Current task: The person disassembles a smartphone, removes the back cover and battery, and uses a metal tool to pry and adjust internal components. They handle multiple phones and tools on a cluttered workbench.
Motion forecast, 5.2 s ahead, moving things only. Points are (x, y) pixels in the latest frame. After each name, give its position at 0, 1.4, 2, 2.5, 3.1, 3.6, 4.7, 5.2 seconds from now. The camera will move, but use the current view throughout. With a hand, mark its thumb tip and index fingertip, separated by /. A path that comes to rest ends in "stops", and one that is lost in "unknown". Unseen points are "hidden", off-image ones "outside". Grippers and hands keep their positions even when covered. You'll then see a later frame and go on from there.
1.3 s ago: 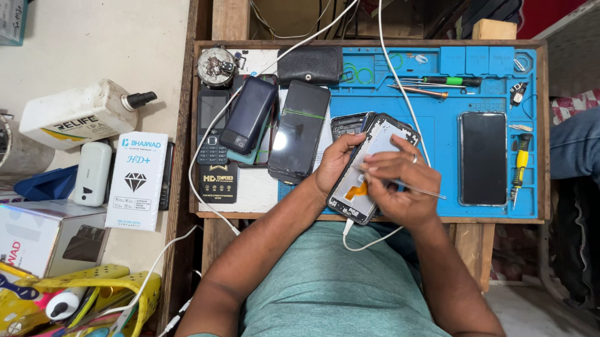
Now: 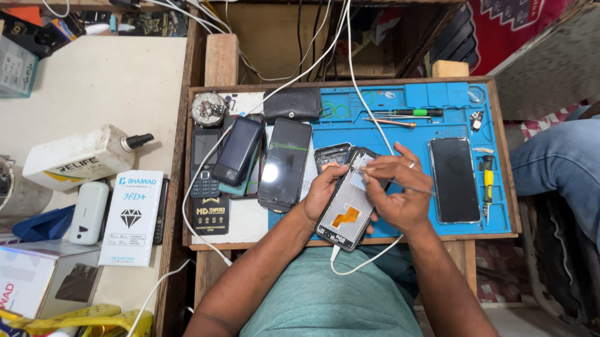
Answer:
opened phone frame with orange flex cable: (352, 199) (349, 196) (322, 184) (314, 164) (326, 171) (330, 169) (334, 171) (334, 171)
metal tweezers: (398, 183) (381, 197) (364, 235) (366, 223) (369, 211) (367, 214) (382, 222) (396, 236)
white charging cable: (380, 129) (381, 134) (378, 150) (386, 143) (395, 149) (396, 146) (393, 136) (395, 142)
left hand: (345, 165)/(378, 184) (339, 158)/(366, 170) (310, 156)/(345, 152) (303, 142)/(342, 124) (316, 163)/(333, 138) (280, 147)/(340, 135) (299, 144)/(352, 138) (286, 144)/(354, 138)
right hand: (370, 174)/(372, 173) (354, 187)/(359, 186) (348, 219)/(352, 216) (339, 207)/(337, 198) (334, 223)/(367, 187) (330, 221)/(366, 188) (375, 211)/(378, 198) (372, 217)/(375, 215)

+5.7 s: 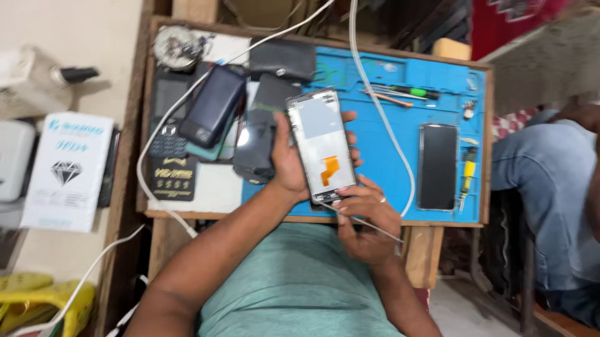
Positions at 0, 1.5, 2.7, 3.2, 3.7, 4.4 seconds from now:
metal tweezers: (364, 223) (361, 212) (314, 219) (307, 231) (308, 221) (320, 226)
white charging cable: (385, 122) (392, 141) (390, 137) (390, 143) (390, 133) (388, 118)
left hand: (270, 112)/(353, 114) (284, 121)/(351, 128) (251, 138)/(337, 116) (251, 134)/(338, 121) (256, 133)/(338, 120) (268, 116)/(344, 110)
right hand: (341, 211)/(345, 212) (334, 201)/(340, 204) (294, 208)/(302, 200) (291, 212)/(296, 216) (289, 207)/(297, 193) (296, 199)/(308, 202)

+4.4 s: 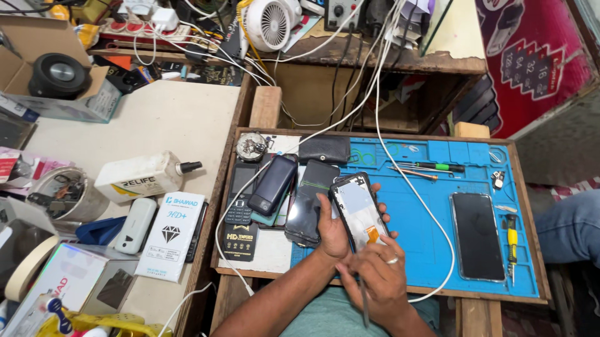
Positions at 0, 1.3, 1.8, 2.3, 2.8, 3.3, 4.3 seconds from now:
opened phone frame with orange flex cable: (361, 217) (372, 225) (372, 225) (365, 227) (362, 221) (372, 221) (371, 221)
metal tweezers: (363, 292) (416, 280) (403, 289) (425, 271) (449, 262) (443, 260) (445, 263)
black smartphone with blue edge and cracked screen: hidden hidden (353, 229) (345, 221) (336, 213) (344, 201) (340, 200)
left hand: (314, 194)/(378, 187) (327, 189)/(390, 195) (307, 201)/(377, 191) (326, 195)/(382, 191) (357, 207)/(368, 186) (373, 218)/(373, 198) (371, 217)/(370, 198)
right hand: (340, 265)/(350, 268) (401, 255)/(404, 249) (387, 264)/(391, 261) (410, 262)/(411, 257) (432, 255)/(430, 247) (426, 249)/(427, 246) (423, 246)/(428, 246)

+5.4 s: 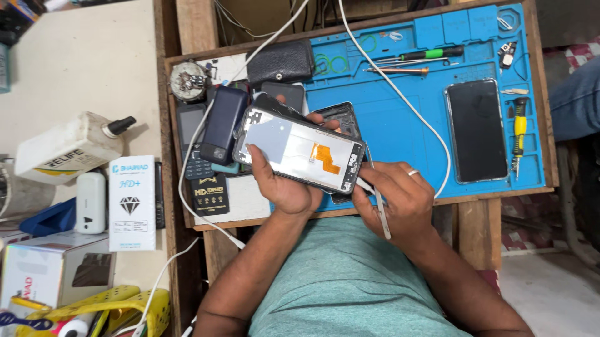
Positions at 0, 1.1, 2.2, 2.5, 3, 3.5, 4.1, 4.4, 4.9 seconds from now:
opened phone frame with orange flex cable: (300, 150) (218, 148) (217, 125) (333, 155) (383, 166) (369, 150) (400, 133) (475, 131) (408, 172)
metal tweezers: (378, 192) hidden outside outside (501, 37) (478, 131) (449, 144) (526, 147) (459, 173)
black smartphone with blue edge and cracked screen: (281, 114) (228, 181) (234, 136) (321, 160) (376, 166) (361, 144) (350, 141) (354, 111) (331, 54)
mint green phone body with round camera: (339, 131) (339, 131) (543, 184) (554, 57) (431, 36) stops
white charging cable: (405, 101) (368, 128) (388, 93) (399, 123) (409, 109) (396, 95) (390, 88) (383, 81) (438, 90)
left hand: (243, 144)/(284, 95) (196, 153)/(202, 117) (216, 129)/(225, 104) (326, 163)/(333, 152) (366, 172)/(372, 160) (356, 172)/(353, 147) (355, 162)/(348, 139) (349, 131)/(343, 111) (332, 75)/(323, 63)
right hand: (353, 184)/(362, 169) (367, 252)/(387, 257) outside/(591, 169) outside/(596, 73) (470, 22)/(475, 21) (435, 144)/(456, 104) (408, 171)/(428, 113) (471, 171)/(504, 108) (421, 204)/(436, 149)

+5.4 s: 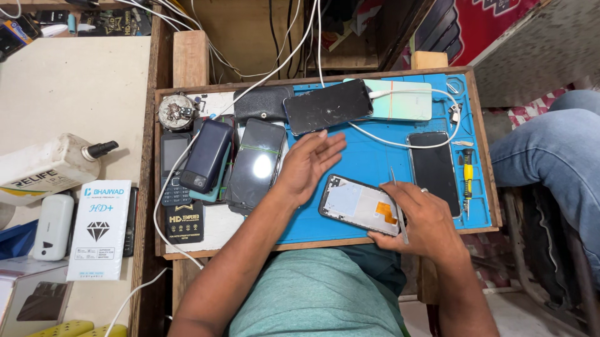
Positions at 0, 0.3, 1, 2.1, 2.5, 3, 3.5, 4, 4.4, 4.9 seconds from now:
opened phone frame with orange flex cable: (362, 205) (354, 205) (350, 209) (316, 203) stops
metal tweezers: (399, 206) (394, 205) (399, 239) (369, 249) (370, 253) (370, 263) (369, 264) (372, 263) (367, 261) (372, 258)
left hand: (320, 130)/(331, 134) (333, 201)/(330, 167) (338, 226)/(301, 171) (340, 263)/(306, 174) (339, 265)/(301, 173) (340, 268)/(304, 174) (340, 268)/(308, 174) stops
right hand: (373, 233)/(384, 187) (365, 230)/(377, 184) (369, 229)/(383, 222) (357, 244)/(360, 232) (354, 246)/(359, 240) (351, 244)/(357, 254) stops

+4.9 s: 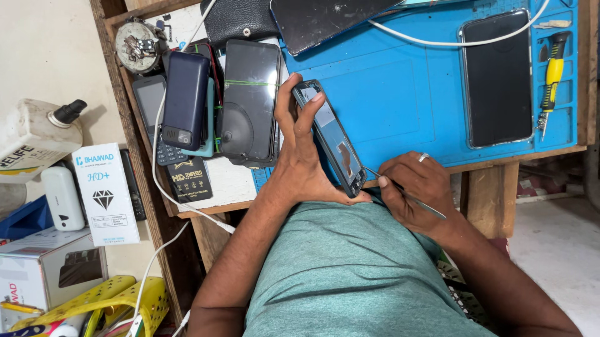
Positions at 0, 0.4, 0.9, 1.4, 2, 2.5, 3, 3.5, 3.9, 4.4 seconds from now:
metal tweezers: (405, 193) (405, 193) (405, 192) (404, 192) (396, 186) (405, 175) (411, 186) stops
right hand: (379, 174)/(388, 185) (379, 174)/(388, 185) (379, 171)/(389, 183) (377, 174)/(384, 182) (366, 170)/(380, 176) (376, 164)/(382, 162) (377, 176)/(380, 173) stops

